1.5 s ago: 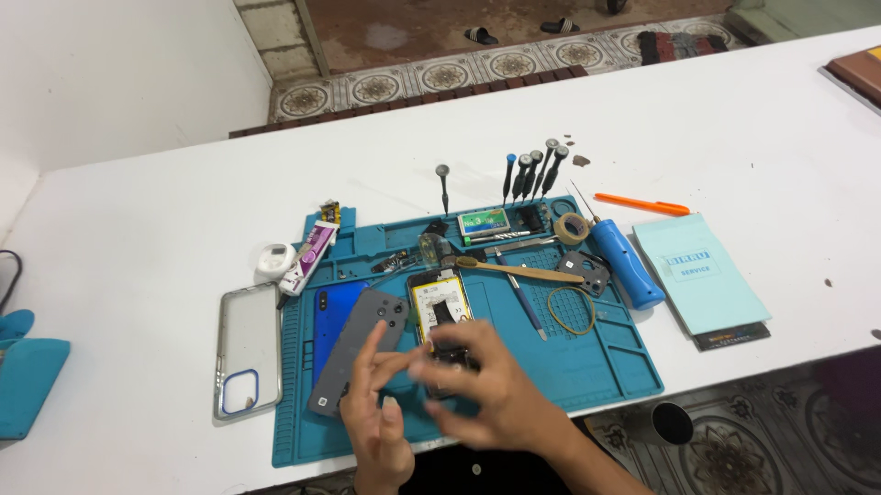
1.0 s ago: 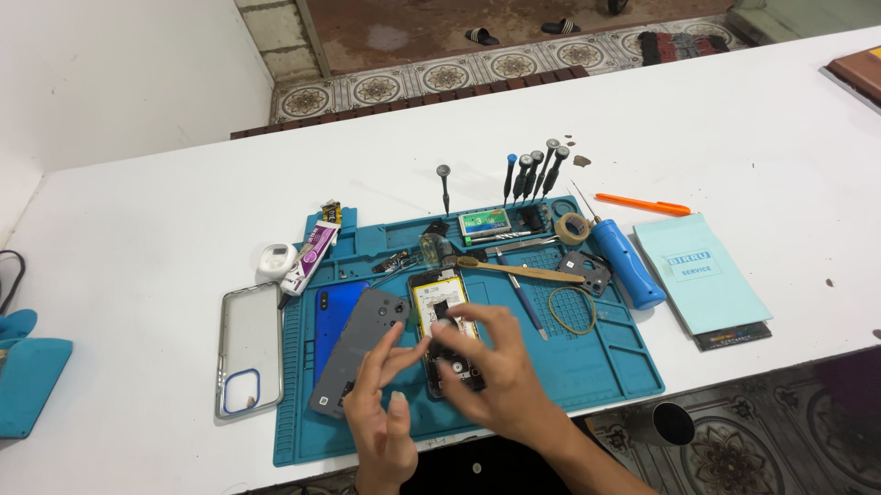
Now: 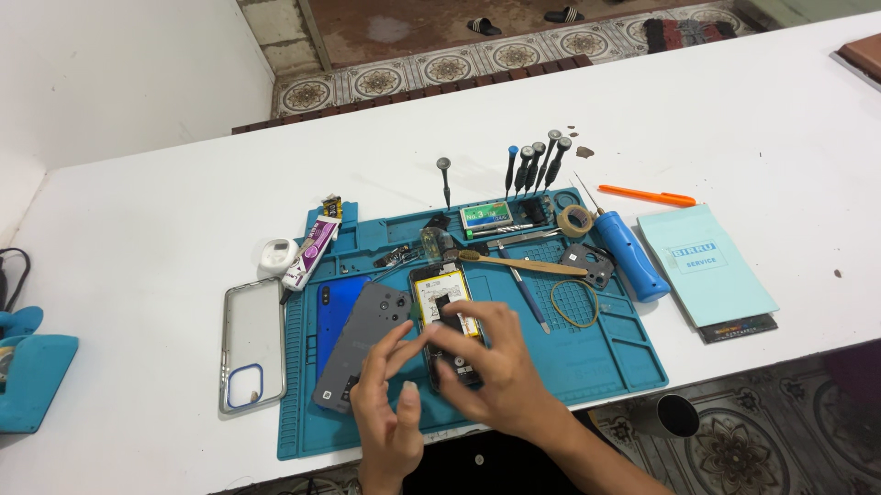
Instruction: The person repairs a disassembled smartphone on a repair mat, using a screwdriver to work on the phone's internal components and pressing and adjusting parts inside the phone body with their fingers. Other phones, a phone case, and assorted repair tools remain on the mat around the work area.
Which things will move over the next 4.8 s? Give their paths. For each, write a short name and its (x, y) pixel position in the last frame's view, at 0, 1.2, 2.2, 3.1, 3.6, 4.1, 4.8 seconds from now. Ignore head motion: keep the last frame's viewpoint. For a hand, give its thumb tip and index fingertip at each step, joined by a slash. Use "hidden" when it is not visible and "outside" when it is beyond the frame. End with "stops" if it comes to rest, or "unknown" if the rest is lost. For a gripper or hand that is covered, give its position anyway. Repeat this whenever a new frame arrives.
left hand: (415, 380)/(404, 325) (418, 379)/(405, 324) (426, 379)/(409, 324) (411, 382)/(405, 322) (417, 394)/(408, 322) (407, 401)/(404, 321) (421, 393)/(403, 313)
right hand: (442, 374)/(429, 334) (442, 378)/(437, 329) (443, 386)/(428, 344) (435, 379)/(430, 330) (429, 411)/(419, 359) (428, 404)/(421, 341) (445, 370)/(440, 325)

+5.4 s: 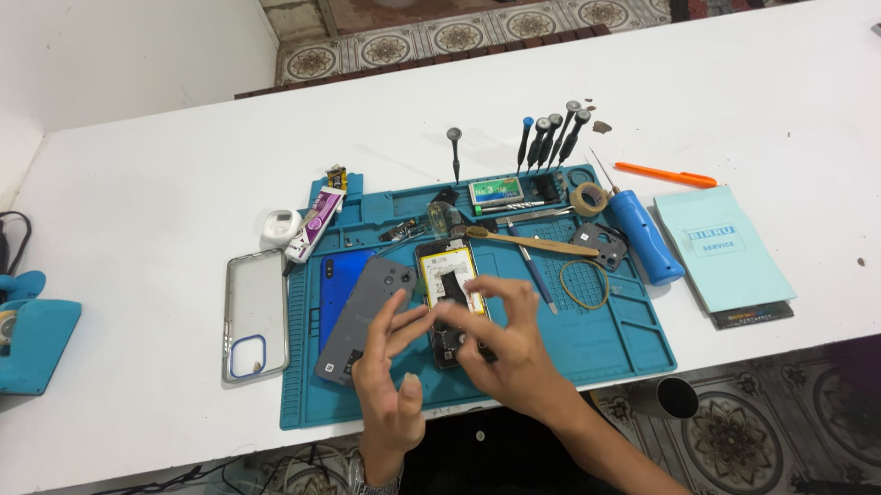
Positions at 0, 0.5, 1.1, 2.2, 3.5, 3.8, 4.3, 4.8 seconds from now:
black precision screwdriver: (449, 312) (447, 310) (445, 319) (446, 315) (451, 318) (449, 318) (456, 315) (493, 314)
left hand: (415, 369)/(399, 289) (416, 366)/(402, 294) (417, 360)/(405, 305) (397, 358)/(399, 296) (396, 347)/(411, 300) (396, 348)/(412, 300) (408, 340)/(415, 299) (454, 332)/(450, 324)
right hand: (466, 344)/(439, 311) (478, 326)/(445, 307) (469, 329)/(438, 312) (448, 354)/(431, 315) (455, 333)/(462, 306) (453, 331)/(460, 305) (461, 329)/(473, 301) (488, 324)/(528, 291)

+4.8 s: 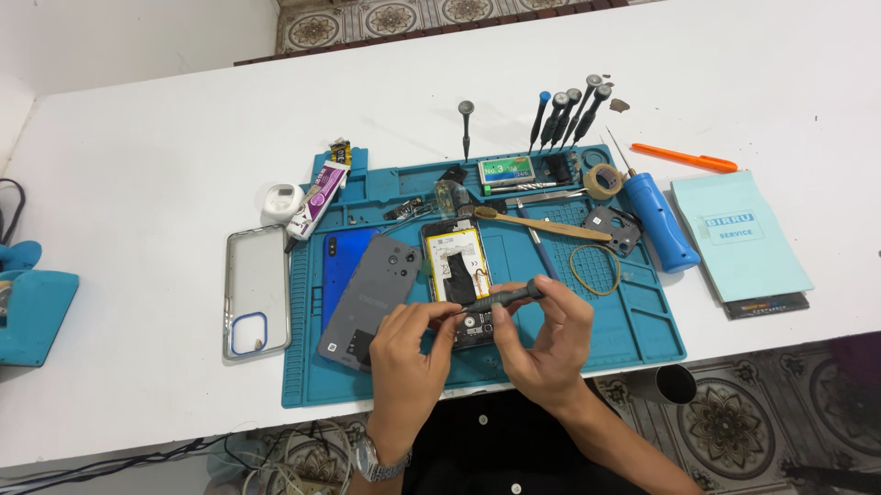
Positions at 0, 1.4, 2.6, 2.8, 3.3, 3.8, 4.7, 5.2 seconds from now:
black precision screwdriver: (501, 298) (496, 300) (492, 301) (492, 302) (484, 291) stops
left hand: (460, 316)/(456, 308) (462, 319)/(454, 314) (469, 323)/(457, 307) (469, 323)/(458, 313) (493, 349)/(455, 301) stops
right hand: (495, 308)/(539, 277) (491, 311)/(528, 281) (487, 316)/(522, 283) (488, 315)/(525, 286) (490, 300)/(509, 264) (485, 301)/(500, 267) stops

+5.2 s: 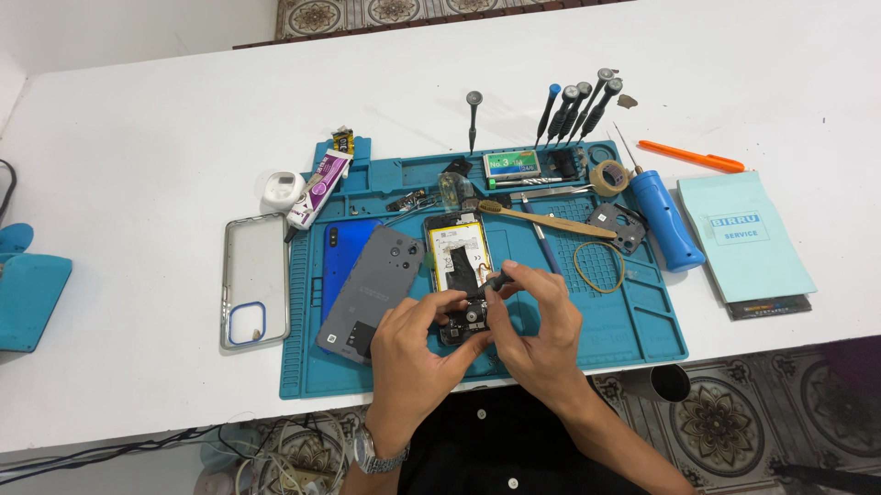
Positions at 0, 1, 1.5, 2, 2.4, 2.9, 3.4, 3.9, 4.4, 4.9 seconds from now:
left hand: (495, 339)/(462, 297) (495, 339)/(463, 295) (490, 343)/(457, 276) (476, 339)/(475, 288) (477, 351)/(469, 303) (477, 366)/(453, 286) (478, 367)/(448, 281) stops
right hand: (489, 297)/(507, 264) (483, 300)/(491, 270) (483, 305)/(479, 273) (486, 308)/(492, 276) (490, 303)/(489, 279) (480, 307)/(487, 263) (462, 317)/(479, 253) (473, 321)/(486, 258) (479, 320)/(488, 268) (474, 327)/(486, 270)

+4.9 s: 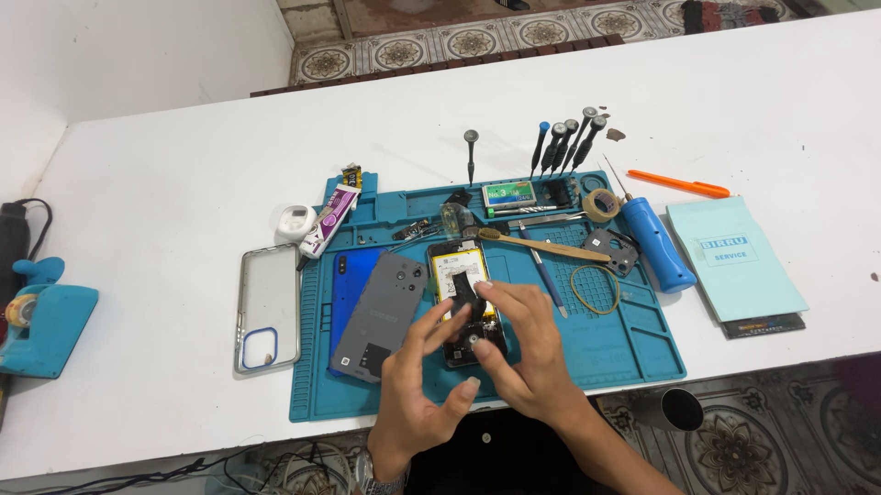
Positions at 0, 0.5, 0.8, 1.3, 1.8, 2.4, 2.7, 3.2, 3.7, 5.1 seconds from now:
black precision screwdriver: (478, 305) (460, 315) (478, 308) (460, 312) (459, 311) (465, 310) (476, 307) (456, 319) (474, 310) (462, 311)
left hand: (479, 378)/(445, 299) (475, 386)/(440, 297) (479, 387)/(442, 297) (478, 387)/(445, 299) (482, 390)/(446, 299) (483, 386)/(450, 304) (485, 384)/(449, 301) (484, 383)/(451, 303) (482, 380)/(446, 300) (474, 381)/(426, 295)
right hand: (474, 343)/(483, 289) (463, 364)/(469, 305) (472, 342)/(485, 282) (456, 360)/(466, 298) (455, 361)/(462, 303) (457, 349)/(467, 293) (465, 336)/(482, 281) (449, 366)/(458, 308) (458, 348)/(479, 287) (450, 360)/(467, 297)

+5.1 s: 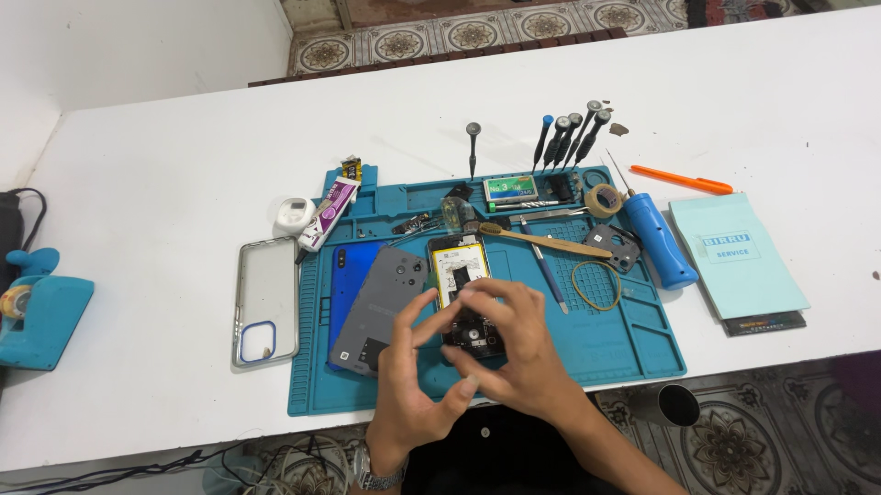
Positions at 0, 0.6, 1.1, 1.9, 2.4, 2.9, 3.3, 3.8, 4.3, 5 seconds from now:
black precision screwdriver: (464, 307) (463, 308) (464, 308) (494, 314) (462, 340) (481, 331) (519, 316) (520, 322) (516, 326) (514, 329)
left hand: (476, 377)/(427, 290) (477, 377)/(434, 293) (478, 376)/(438, 292) (429, 340)/(422, 296) (422, 341)/(435, 305) (442, 336)/(448, 308) (451, 341)/(455, 309) (476, 342)/(468, 333) (478, 348)/(466, 338) (478, 349)/(466, 341)
right hand: (451, 356)/(469, 292) (456, 352)/(470, 291) (454, 354)/(468, 293) (481, 327)/(503, 298) (466, 349)/(469, 325) (481, 334)/(490, 310) (536, 310)/(564, 297) (545, 316)/(576, 306) (540, 321)/(568, 313) (535, 323)/(563, 318)

